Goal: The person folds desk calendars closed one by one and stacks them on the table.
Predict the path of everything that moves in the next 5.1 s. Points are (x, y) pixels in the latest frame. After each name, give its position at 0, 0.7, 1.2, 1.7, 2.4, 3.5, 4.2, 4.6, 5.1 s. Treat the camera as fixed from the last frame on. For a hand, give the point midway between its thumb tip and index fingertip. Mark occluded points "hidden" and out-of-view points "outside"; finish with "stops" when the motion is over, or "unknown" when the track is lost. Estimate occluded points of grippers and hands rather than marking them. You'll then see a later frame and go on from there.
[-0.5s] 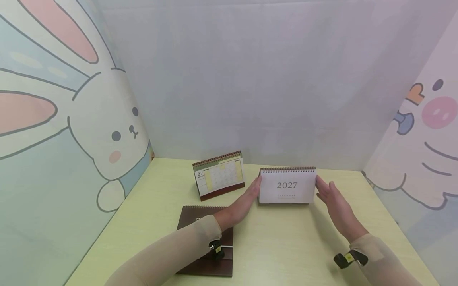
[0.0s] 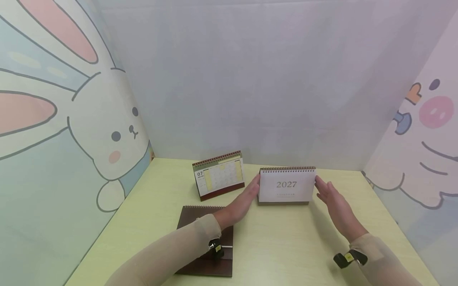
left hand: (259, 180) (262, 174) (267, 177) (267, 180) (267, 180) (268, 177) (267, 174) (266, 173) (268, 169)
right hand: (325, 180) (322, 184) (313, 187) (308, 190) (307, 188) (304, 188) (302, 190) (304, 191) (306, 190)

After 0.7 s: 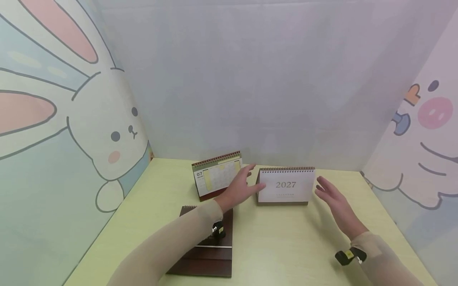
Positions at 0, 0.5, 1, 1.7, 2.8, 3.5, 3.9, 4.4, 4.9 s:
left hand: (261, 174) (267, 178) (266, 180) (266, 180) (267, 178) (267, 174) (266, 173) (267, 169) (265, 164)
right hand: (321, 184) (312, 188) (308, 190) (307, 188) (303, 188) stops

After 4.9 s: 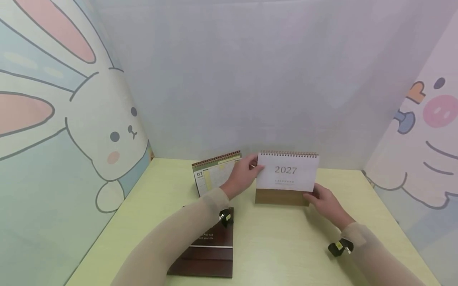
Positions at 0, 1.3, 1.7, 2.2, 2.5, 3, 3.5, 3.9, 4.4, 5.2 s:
white 2027 desk calendar with tan base: (286, 179) (280, 193) (278, 205) (274, 223) (274, 226) (272, 232) (270, 235) stops
left hand: (265, 164) (257, 173) (254, 184) (249, 202) (250, 205) (248, 213) (248, 219) (246, 222) (242, 223) (243, 228)
right hand: (306, 191) (305, 212) (304, 224) (301, 245) (300, 248) (298, 255) (296, 259) (298, 252) (296, 245) (298, 247)

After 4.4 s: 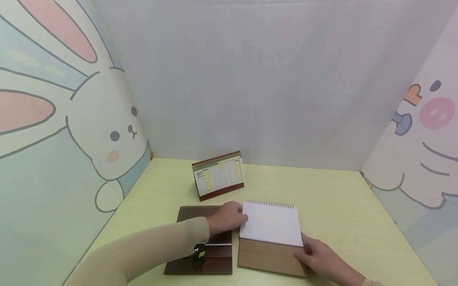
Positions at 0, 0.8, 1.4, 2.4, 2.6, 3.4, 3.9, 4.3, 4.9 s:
left hand: (242, 222) (243, 227) (243, 228) (270, 225) (270, 230) (270, 234) unknown
right hand: (295, 245) (297, 247) (296, 247) (277, 220) (273, 224) (269, 233) stops

